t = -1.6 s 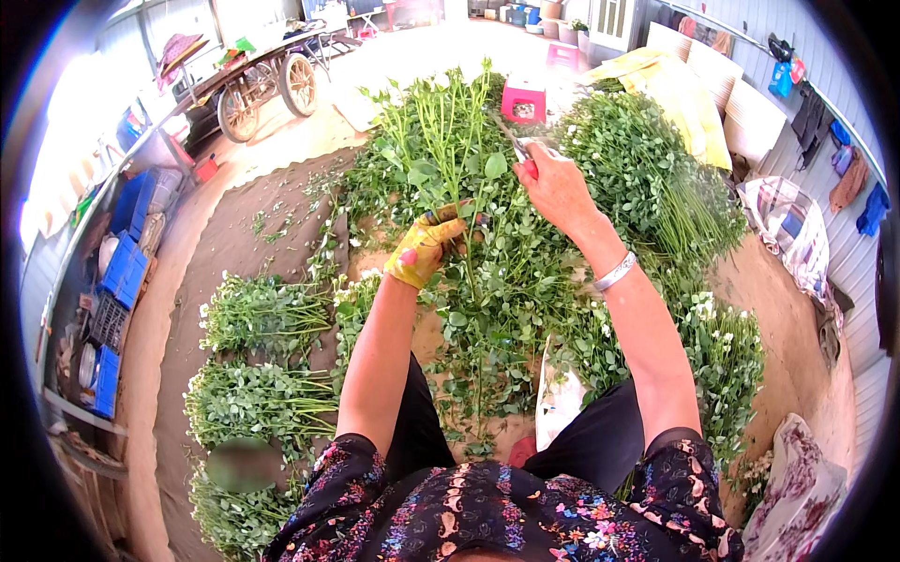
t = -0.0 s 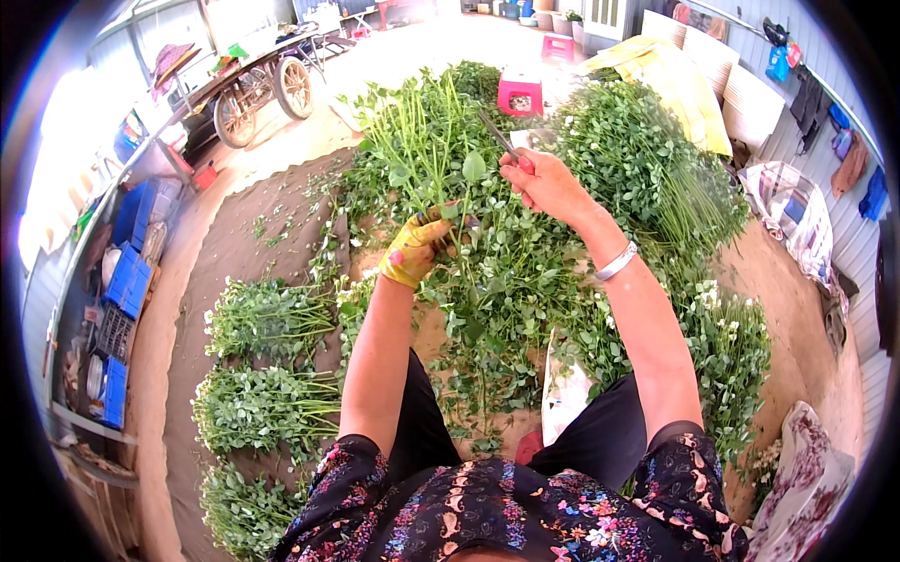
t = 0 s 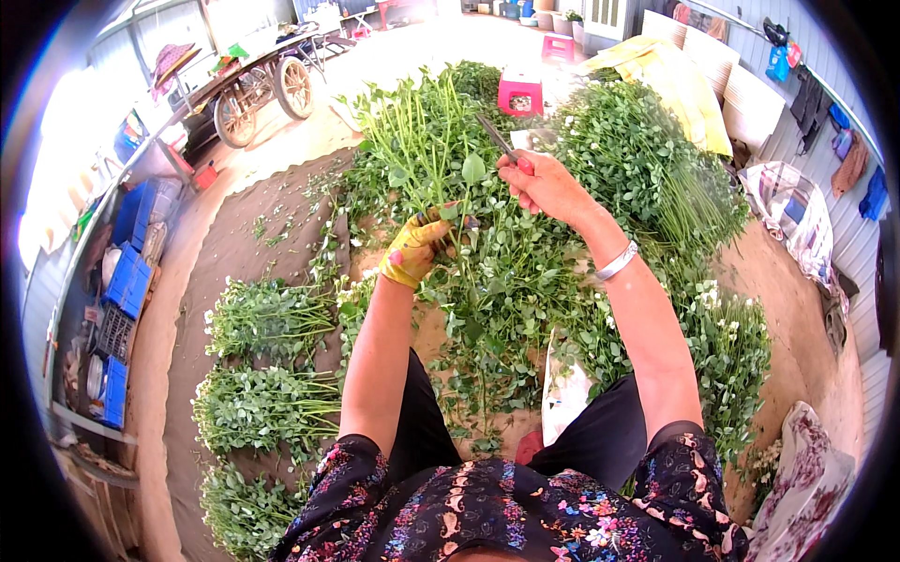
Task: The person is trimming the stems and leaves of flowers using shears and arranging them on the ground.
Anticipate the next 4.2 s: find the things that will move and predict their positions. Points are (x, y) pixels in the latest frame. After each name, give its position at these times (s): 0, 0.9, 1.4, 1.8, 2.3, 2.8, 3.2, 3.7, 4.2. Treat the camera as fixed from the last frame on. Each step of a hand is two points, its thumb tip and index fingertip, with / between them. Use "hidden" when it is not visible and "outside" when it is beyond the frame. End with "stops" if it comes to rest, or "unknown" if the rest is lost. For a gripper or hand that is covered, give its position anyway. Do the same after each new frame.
red-handled shears: (510, 152) (506, 163) (517, 153) (526, 139) (510, 176) (507, 180) (505, 180) (516, 170) (523, 147)
long branching flower stem with small buds: (442, 194) (445, 194) (451, 193) (456, 192) (459, 195) (461, 196) (460, 195) (447, 195) (449, 194)
left hand: (446, 223)/(459, 203) (444, 223)/(462, 203) (455, 219)/(468, 202) (461, 219)/(471, 200) (465, 211)/(467, 197) stops
right hand: (506, 171)/(506, 172) (497, 174)/(489, 179) (510, 165)/(509, 168) (517, 155)/(523, 162) (500, 181)/(502, 190) (492, 187)/(492, 190) (493, 186)/(497, 194) (509, 187)/(521, 179) (530, 163)/(542, 152)

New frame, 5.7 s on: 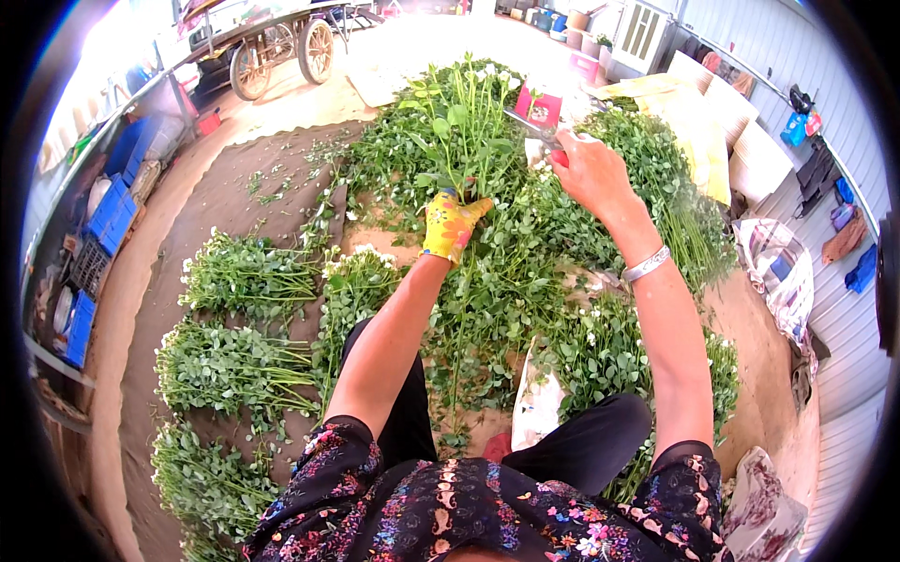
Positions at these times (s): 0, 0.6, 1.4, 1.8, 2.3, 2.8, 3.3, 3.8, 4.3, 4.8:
red-handled shears: (548, 142) (555, 138) (528, 182) (532, 187) (519, 198) (559, 156) (559, 150) (579, 145) (582, 166) (571, 166)
long branching flower stem with small buds: (474, 185) (473, 178) (476, 187) (478, 189) (486, 187) (497, 188) (497, 193) (504, 195) (520, 196) (516, 198)
left hand: (493, 202)/(479, 183) (495, 204)/(482, 188) (494, 206)/(480, 200) (497, 208)/(480, 197) (501, 210)/(487, 196) (504, 209)/(493, 197) (507, 211)/(494, 187) (511, 213)/(500, 193) (518, 219)/(521, 194) (523, 222)/(529, 196)
right hand: (559, 155)/(568, 153) (569, 151)/(576, 151) (535, 196)/(548, 197) (537, 198)/(548, 199) (536, 208)/(541, 201) (560, 171)/(570, 168) (570, 161)/(581, 155) (595, 158)/(601, 157) (577, 178)/(594, 182) (569, 182)/(585, 185)

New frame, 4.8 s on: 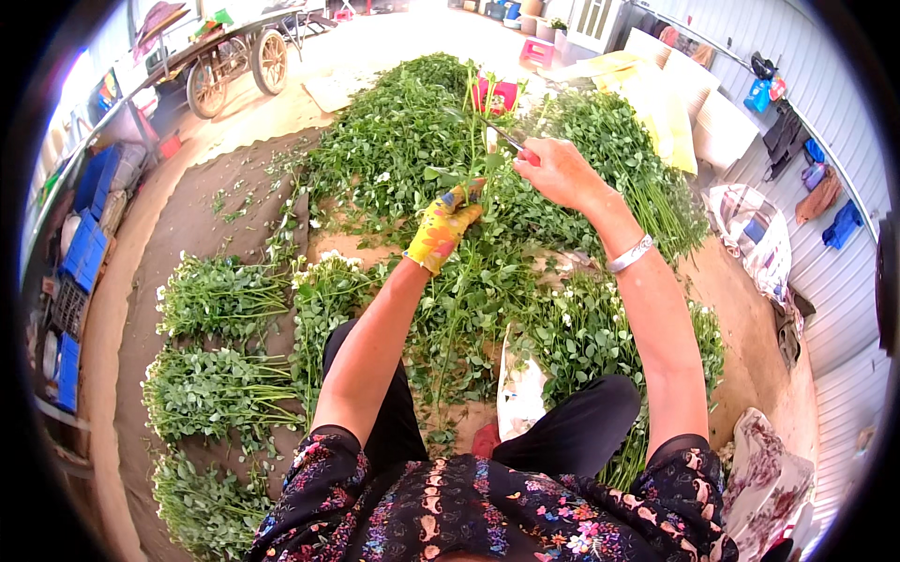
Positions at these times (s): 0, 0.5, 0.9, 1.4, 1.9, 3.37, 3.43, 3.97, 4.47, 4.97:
red-handled shears: (519, 148) (548, 145) (548, 153) (524, 137) (528, 134) (547, 111) (560, 121) (521, 232) (518, 265) (500, 323)
long branching flower stem with small buds: (468, 187) (469, 184) (462, 185) (469, 181) (470, 184) (435, 182) (426, 182) (425, 227) (282, 211) outside
left hand: (477, 210)/(481, 183) (474, 209)/(478, 182) (470, 208)/(475, 182) (476, 209)/(479, 181) (472, 208)/(475, 183) (434, 203)/(439, 185) (429, 214)/(435, 186) (448, 249)/(442, 232) (172, 141)/(172, 130) outside
right hand: (518, 163)/(536, 165) (557, 154)/(567, 148) (559, 168)/(566, 164) (537, 150)/(546, 152) (546, 136)/(547, 128) (539, 128)/(547, 115) (545, 134)/(553, 117) (511, 245)/(513, 241) (512, 276)/(509, 266) (489, 323)/(483, 317)

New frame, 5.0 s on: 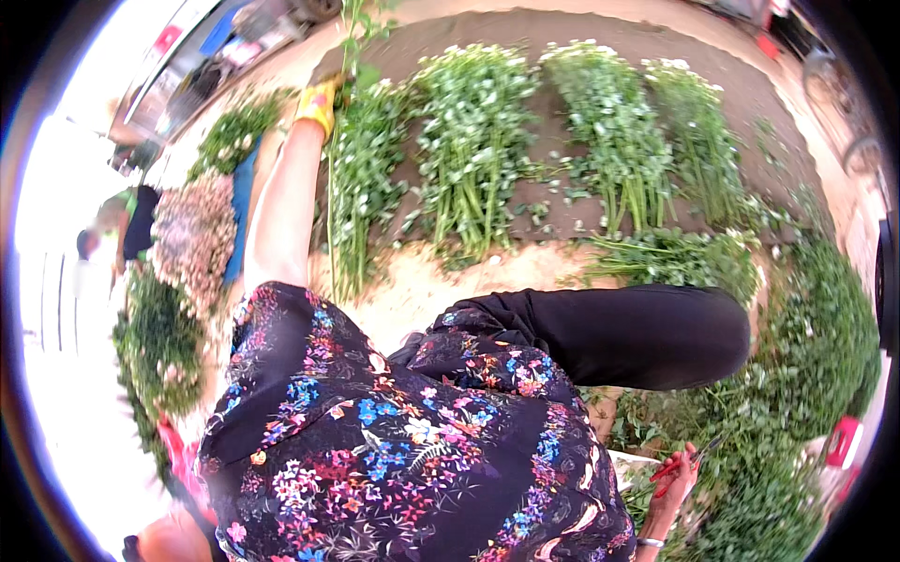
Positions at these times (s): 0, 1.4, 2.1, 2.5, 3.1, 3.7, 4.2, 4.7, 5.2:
red-handled shears: (683, 462) (732, 439) (727, 449) (722, 459) (723, 463) (720, 461) (725, 454) (724, 456) (704, 471)
long branching flower stem with small buds: (342, 91) (346, 206) (296, 205) (274, 190) (261, 186) (303, 183) stops
left hand: (348, 92)/(353, 73) (383, 296)/(374, 293) (327, 292)/(327, 296) (289, 287)/(290, 292) (293, 295)/(294, 300) (327, 259)/(324, 256) (319, 265)/(304, 257) (490, 186)/(447, 163) (496, 201)/(469, 162)
right hand: (689, 452)/(693, 444) (732, 428)/(735, 422) (730, 436)/(732, 430) (727, 446)/(730, 439) (726, 449)/(730, 444) (724, 446)/(728, 440) (725, 440)/(728, 435) (723, 448)/(728, 441) (702, 463)/(707, 457)

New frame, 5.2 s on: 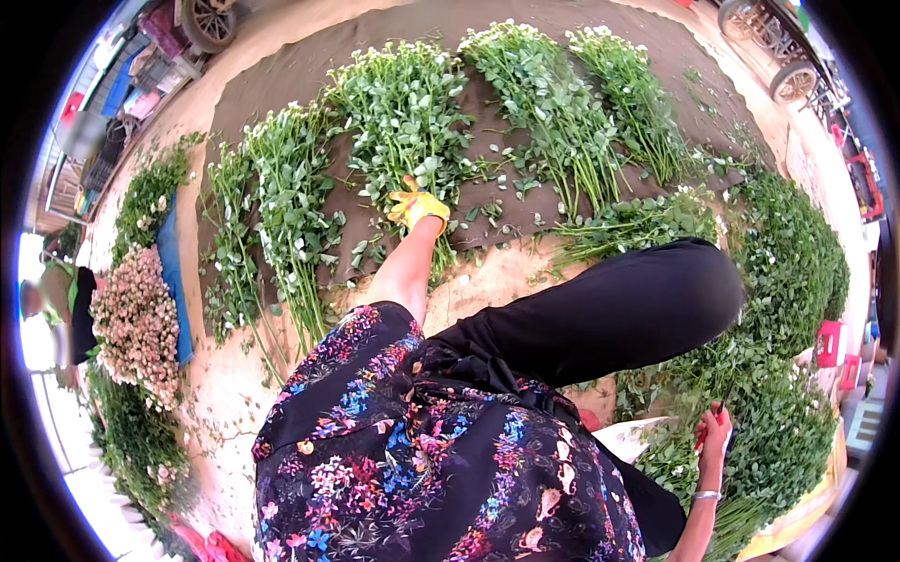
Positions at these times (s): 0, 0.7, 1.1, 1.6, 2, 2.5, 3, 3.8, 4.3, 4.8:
red-handled shears: (713, 416) (712, 415) (709, 412) (710, 399) (712, 401) (712, 398) (712, 398) (731, 450) (618, 516) (599, 474)
thick bundle of white flower stems: (408, 140) (405, 135) (427, 137) (441, 130) stops
slim bundle of white flower stems: (292, 211) (292, 211) (292, 211) (292, 211) (293, 204) (296, 194) (305, 202) (374, 113) stops
left hand: (439, 210)/(402, 174) (440, 185)/(401, 156) (477, 200)/(432, 163) (326, 274)/(278, 256) (308, 275)/(279, 245) (333, 248)/(303, 224) (348, 259)/(321, 235) (378, 219)/(370, 200) (666, 175)/(682, 170) (698, 330)/(709, 333)
right hand: (709, 410)/(712, 403) (707, 414)/(710, 404) (703, 408)/(707, 398) (701, 398)/(704, 389) (705, 396)/(709, 387) (706, 394)/(710, 383) (708, 393)/(711, 383) (714, 448)/(711, 453) (614, 513)/(618, 517) (590, 480)/(596, 485)

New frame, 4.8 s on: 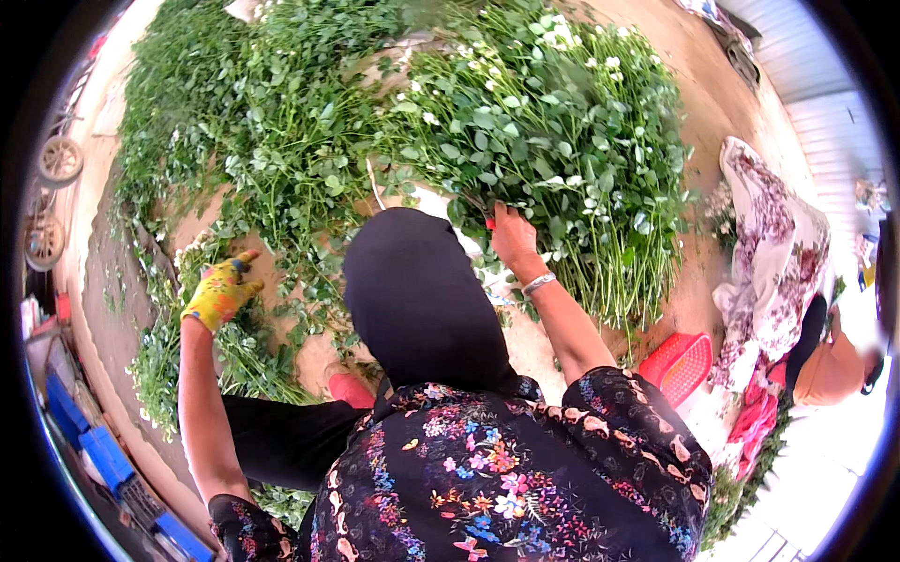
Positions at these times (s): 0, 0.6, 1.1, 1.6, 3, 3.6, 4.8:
red-handled shears: (485, 215) (537, 117) (183, 191) (240, 218) (209, 148) (194, 141) (198, 101)
flower stem with open white blooms: (523, 211) (525, 125) (134, 175) (164, 217) (155, 217) (148, 241) (178, 199)
left hand: (257, 285)/(252, 252) (268, 240)/(266, 208) (136, 185)/(148, 170) (161, 217)/(163, 207) (167, 228)/(165, 213) (160, 252)/(166, 223) (192, 213)/(190, 192)
right hand: (496, 222)/(501, 209) (512, 150)/(498, 109) (203, 190)/(175, 174) (246, 227)/(247, 207) (202, 175)/(207, 142) (190, 169)/(191, 131) (209, 125)/(196, 86)

